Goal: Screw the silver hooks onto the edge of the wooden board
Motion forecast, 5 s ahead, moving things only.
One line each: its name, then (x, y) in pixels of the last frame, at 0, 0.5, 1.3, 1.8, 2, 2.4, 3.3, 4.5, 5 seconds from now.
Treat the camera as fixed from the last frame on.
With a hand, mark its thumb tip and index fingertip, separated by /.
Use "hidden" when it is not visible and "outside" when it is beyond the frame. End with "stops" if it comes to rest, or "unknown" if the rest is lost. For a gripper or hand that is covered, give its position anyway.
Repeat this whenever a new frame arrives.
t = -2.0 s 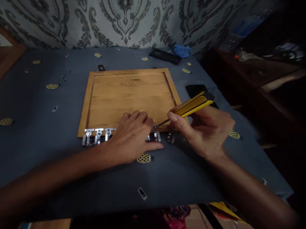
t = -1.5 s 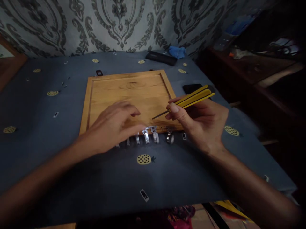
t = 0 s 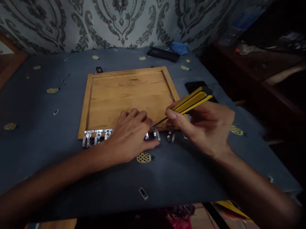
yellow and black screwdriver: (184, 108) (181, 111) (184, 109) (190, 107) (186, 109) (183, 112) (183, 111) (182, 118) (182, 114)
right hand: (161, 114)/(167, 114) (158, 120)/(169, 123) (167, 110)/(165, 106) (182, 105)/(179, 107) (176, 107)/(175, 108) (171, 111)/(173, 112) (166, 116)/(173, 116) (161, 126)/(168, 120) (162, 116)/(169, 118)

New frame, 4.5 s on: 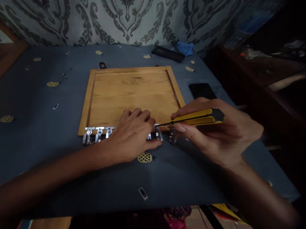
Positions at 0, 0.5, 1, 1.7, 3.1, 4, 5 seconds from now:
yellow and black screwdriver: (190, 119) (190, 114) (188, 110) (188, 111) (189, 110) (192, 110) (188, 113)
left hand: (160, 139)/(150, 129) (159, 140)/(152, 128) (159, 141)/(152, 128) (159, 140)/(152, 127) (142, 124)/(151, 131) (161, 141)/(151, 127) (162, 141)/(152, 126)
right hand: (167, 126)/(176, 120) (169, 116)/(175, 118) (170, 120)/(173, 118) (165, 120)/(172, 121) (171, 114)/(178, 119) (171, 116)/(181, 119) (165, 116)/(178, 122)

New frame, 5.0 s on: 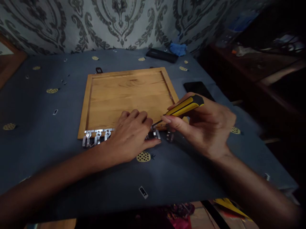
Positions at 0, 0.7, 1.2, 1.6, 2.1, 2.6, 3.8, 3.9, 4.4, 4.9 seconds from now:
yellow and black screwdriver: (179, 111) (180, 109) (179, 114) (179, 113) (183, 117) (197, 107) (183, 111) (182, 111) (180, 114) (181, 111)
left hand: (160, 140)/(149, 126) (158, 139)/(148, 127) (158, 140)/(149, 126) (158, 140)/(149, 126) (159, 140)/(149, 127) (159, 140)/(147, 128) (158, 140)/(148, 128) (158, 140)/(148, 128) (158, 140)/(149, 126) (181, 102)/(179, 89)
right hand: (159, 116)/(171, 121) (176, 110)/(170, 96) (167, 114)/(169, 110) (167, 114)/(168, 112) (173, 121)/(172, 110) (194, 104)/(188, 94) (177, 111)/(176, 99) (177, 112)/(175, 100) (173, 113)/(171, 108) (170, 115)/(171, 115)

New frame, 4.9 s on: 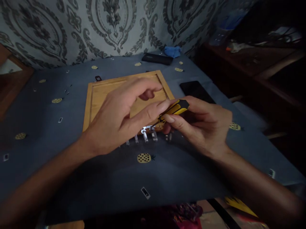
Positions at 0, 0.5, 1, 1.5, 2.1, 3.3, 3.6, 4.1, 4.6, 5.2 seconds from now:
yellow and black screwdriver: (169, 113) hidden hidden hidden hidden (158, 102) (151, 109) (152, 117) hidden hidden
left hand: (167, 105)/(166, 93) (186, 103)/(186, 106) (182, 104)/(182, 108) (184, 104)/(185, 108) (187, 86)/(187, 103) unknown
right hand: (160, 117)/(163, 117) (165, 122)/(169, 125) (154, 139)/(155, 145) (155, 137)/(158, 146) (154, 137)/(158, 147) (154, 138)/(155, 145) (153, 138)/(155, 145) (153, 137)/(155, 145) stops

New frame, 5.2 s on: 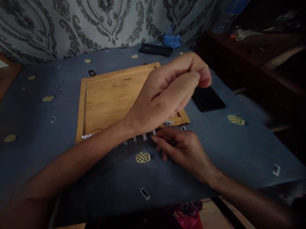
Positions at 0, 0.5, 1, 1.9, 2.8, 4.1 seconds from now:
yellow and black screwdriver: hidden hidden (142, 112) (117, 90) (129, 98) (119, 112)
left hand: (208, 62)/(206, 88) (206, 65)/(204, 85) (165, 55)/(175, 74) unknown
right hand: (150, 136)/(156, 146) (150, 136)/(155, 146) (151, 135)/(153, 143) (152, 136)/(156, 142) (152, 136)/(155, 142) (162, 127)/(159, 126)

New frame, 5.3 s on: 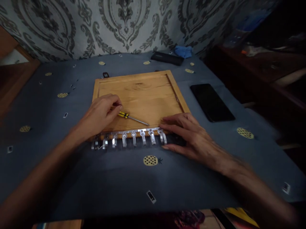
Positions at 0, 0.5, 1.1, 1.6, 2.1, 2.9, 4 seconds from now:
small metal screw: hidden hidden hidden hidden hidden (144, 156) (155, 134)
left hand: (121, 106)/(120, 109) (65, 77)/(69, 80) (76, 91)/(71, 85) (76, 95)/(72, 91) (73, 95)/(70, 97) (141, 156)/(137, 157) (153, 134)/(155, 137)

